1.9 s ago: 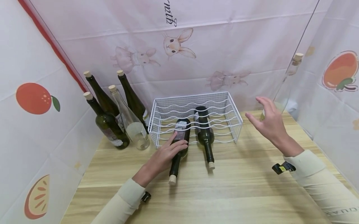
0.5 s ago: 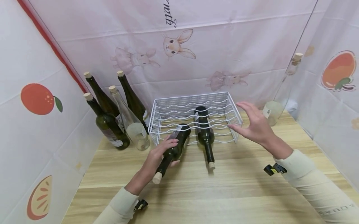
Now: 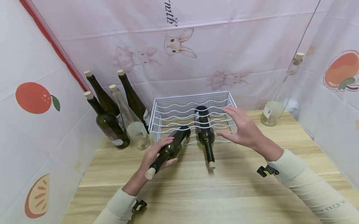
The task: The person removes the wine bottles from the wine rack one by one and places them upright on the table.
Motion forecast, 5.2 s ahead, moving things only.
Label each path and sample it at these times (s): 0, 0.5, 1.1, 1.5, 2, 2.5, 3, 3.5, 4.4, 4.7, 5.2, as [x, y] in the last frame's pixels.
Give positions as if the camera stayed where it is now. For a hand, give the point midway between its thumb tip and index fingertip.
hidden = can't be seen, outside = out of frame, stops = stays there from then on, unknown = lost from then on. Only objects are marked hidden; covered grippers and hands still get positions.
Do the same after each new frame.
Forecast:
dark green corked wine bottle: [171, 148] [166, 146] [166, 145] [167, 146] [170, 147] [172, 145] [175, 145] [177, 144] [187, 133] [196, 130] [212, 123]
left hand: [171, 150] [165, 147] [164, 145] [165, 144] [168, 143] [170, 142] [173, 142] [176, 139] [178, 133] [180, 133] [188, 136]
right hand: [217, 121] [204, 130] [193, 137] [188, 142] [182, 145] [180, 145] [181, 145] [184, 144] [195, 138] [202, 135] [216, 130]

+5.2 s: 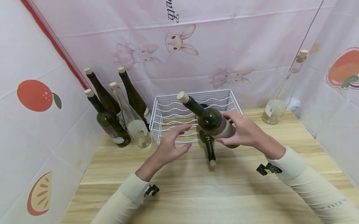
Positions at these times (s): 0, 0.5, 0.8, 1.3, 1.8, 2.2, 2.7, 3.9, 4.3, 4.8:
dark green corked wine bottle: [213, 122] [228, 119] [238, 115] [253, 112] [259, 109] [261, 107] [262, 106] [261, 104] stops
dark green corked wine bottle: [206, 133] [206, 133] [206, 133] [206, 133] [206, 133] [206, 133] [206, 133] [210, 126] stops
left hand: [189, 135] [196, 140] [198, 140] [201, 141] [203, 141] [206, 141] [209, 142] [211, 141] [211, 139] [210, 136]
right hand: [217, 129] [229, 126] [238, 123] [251, 121] [257, 118] [258, 114] [258, 113] [257, 110] stops

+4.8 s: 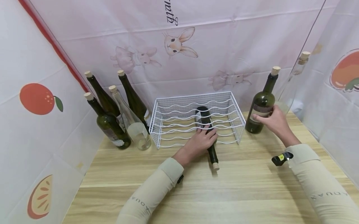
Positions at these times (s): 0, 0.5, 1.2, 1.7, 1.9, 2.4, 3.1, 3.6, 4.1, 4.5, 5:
dark green corked wine bottle: [207, 133] [208, 134] [208, 136] [208, 138] [208, 139] [208, 140] [206, 141] [205, 143] [204, 145] [202, 146] [199, 147]
left hand: [210, 139] [212, 138] [214, 146] [214, 145] [214, 145] [214, 146] [211, 144] [211, 147] [209, 151] [207, 152] [203, 152]
right hand: [256, 111] [256, 115] [262, 116] [262, 115] [263, 114] [266, 111] [269, 108] [267, 108] [264, 108] [260, 108] [248, 112]

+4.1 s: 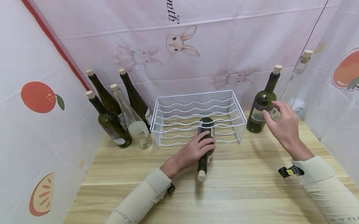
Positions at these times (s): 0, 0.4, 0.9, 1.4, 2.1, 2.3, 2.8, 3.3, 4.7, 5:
dark green corked wine bottle: [205, 144] [203, 145] [200, 146] [197, 146] [195, 146] [194, 146] [194, 148] [194, 150] [201, 150] [205, 149]
left hand: [211, 150] [208, 151] [205, 151] [200, 150] [197, 149] [196, 149] [194, 149] [193, 150] [200, 148] [200, 147]
right hand: [266, 107] [261, 107] [250, 111] [233, 123] [211, 138] [206, 141] [201, 146] [198, 147] [206, 150] [210, 150]

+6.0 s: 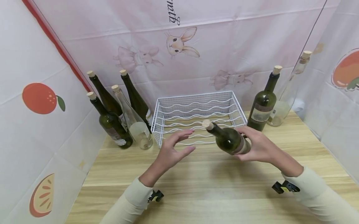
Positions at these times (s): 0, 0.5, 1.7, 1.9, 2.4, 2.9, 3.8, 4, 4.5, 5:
dark green corked wine bottle: [230, 140] [248, 133] [286, 122] [290, 120] [299, 117] stops
left hand: [191, 140] [188, 139] [182, 133] stops
right hand: [232, 145] [249, 140] [280, 129] [283, 128] [291, 125] [292, 125] [294, 124] [293, 124] [291, 124] [296, 140]

